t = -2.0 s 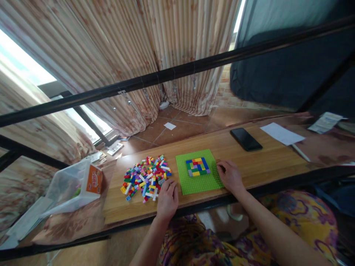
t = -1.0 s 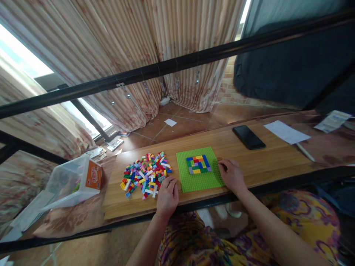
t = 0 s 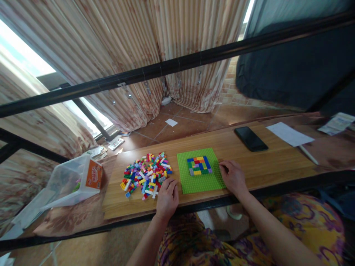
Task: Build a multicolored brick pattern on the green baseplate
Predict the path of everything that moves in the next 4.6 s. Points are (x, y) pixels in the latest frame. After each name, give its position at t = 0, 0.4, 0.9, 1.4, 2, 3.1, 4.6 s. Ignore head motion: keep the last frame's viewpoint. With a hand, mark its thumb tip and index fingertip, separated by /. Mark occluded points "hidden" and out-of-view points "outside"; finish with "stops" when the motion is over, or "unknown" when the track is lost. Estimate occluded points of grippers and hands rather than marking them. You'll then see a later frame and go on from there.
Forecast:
left hand: (176, 187)/(180, 183) (176, 186)/(179, 183) (176, 186)/(179, 182) (176, 187)/(179, 183) (176, 187)/(180, 182) (176, 187)/(180, 182) (181, 177)/(182, 173)

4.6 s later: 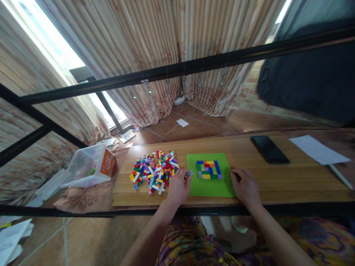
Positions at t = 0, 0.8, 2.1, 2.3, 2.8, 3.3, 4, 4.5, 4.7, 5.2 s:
gray brick: (190, 174) (202, 181) stops
left hand: (189, 177)/(191, 174) (200, 184)/(202, 181) (200, 183)/(200, 173) (200, 183)/(200, 173) (200, 183)/(200, 173) (200, 184)/(200, 173) (199, 185)/(200, 173) (193, 183)/(197, 174) (193, 183)/(198, 175) (197, 186)/(201, 179)

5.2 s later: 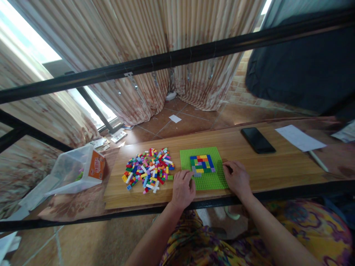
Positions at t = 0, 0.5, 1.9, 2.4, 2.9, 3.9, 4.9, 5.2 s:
left hand: (191, 181)/(195, 174) (195, 184)/(198, 174) (198, 184)/(198, 175) (198, 184)/(198, 175) (198, 184)/(198, 175) (195, 179)/(197, 175) stops

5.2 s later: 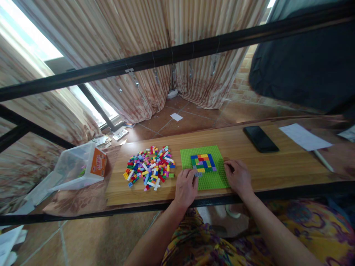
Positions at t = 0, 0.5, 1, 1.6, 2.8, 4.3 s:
blue brick: (210, 157) (210, 157) (210, 157) hidden hidden (229, 156)
left hand: (196, 178)/(198, 173) (195, 178)/(198, 175) (205, 173)/(204, 161) (215, 172)/(207, 156) stops
right hand: (226, 165)/(223, 165) (226, 165)/(223, 165) (217, 157)/(213, 155) (210, 156)/(206, 154) (211, 156)/(206, 154) (232, 151)/(226, 152)

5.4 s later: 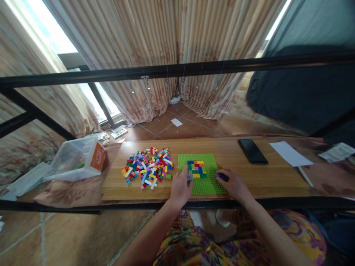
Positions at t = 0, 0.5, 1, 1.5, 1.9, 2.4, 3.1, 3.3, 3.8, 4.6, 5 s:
blue brick: (219, 175) (179, 188) (176, 180) (189, 174) (199, 159) (190, 161) (190, 161) (190, 161) (190, 161) (198, 163) (206, 163)
blue brick: (225, 178) (176, 187) (170, 178) stops
small lavender brick: (222, 177) (173, 187) (165, 179) (164, 178) hidden hidden hidden hidden hidden hidden hidden
left hand: (190, 182)/(188, 166) (168, 181)/(166, 173) (160, 182)/(160, 174) (160, 181)/(162, 172) (181, 166)/(181, 157) (187, 159)/(186, 153) (187, 159)/(188, 154) (187, 160)/(188, 154) (187, 160)/(188, 154) (184, 159)/(187, 154) (186, 162)/(187, 154)
right hand: (217, 177)/(216, 174) (174, 189)/(171, 187) (176, 184)/(172, 176) (191, 176)/(189, 170) (200, 160)/(197, 158) (193, 162)/(187, 160) (192, 160)/(190, 161) (193, 160)/(190, 161) (192, 161)/(190, 161) (199, 164)/(200, 163) (209, 164)/(208, 163)

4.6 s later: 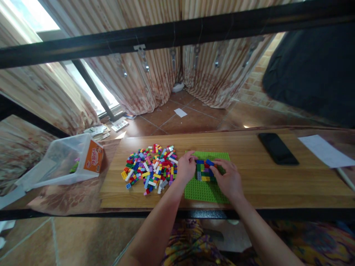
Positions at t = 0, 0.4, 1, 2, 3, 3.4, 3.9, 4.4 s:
blue brick: (210, 163) (220, 163) (206, 161) stops
small red brick: hidden hidden hidden hidden hidden hidden (176, 159) (194, 158)
left hand: (192, 158)/(196, 152) (195, 162)/(196, 152) (201, 159)/(203, 160) (203, 159)/(204, 161) (157, 170)/(163, 164) (163, 166)/(168, 164) (175, 163)/(178, 161) (193, 162)/(197, 160)
right hand: (213, 166)/(213, 163) (224, 165)/(222, 163) (209, 162)/(207, 160) (208, 163)/(205, 162) (224, 191)/(220, 181) (226, 190)/(223, 181) stops

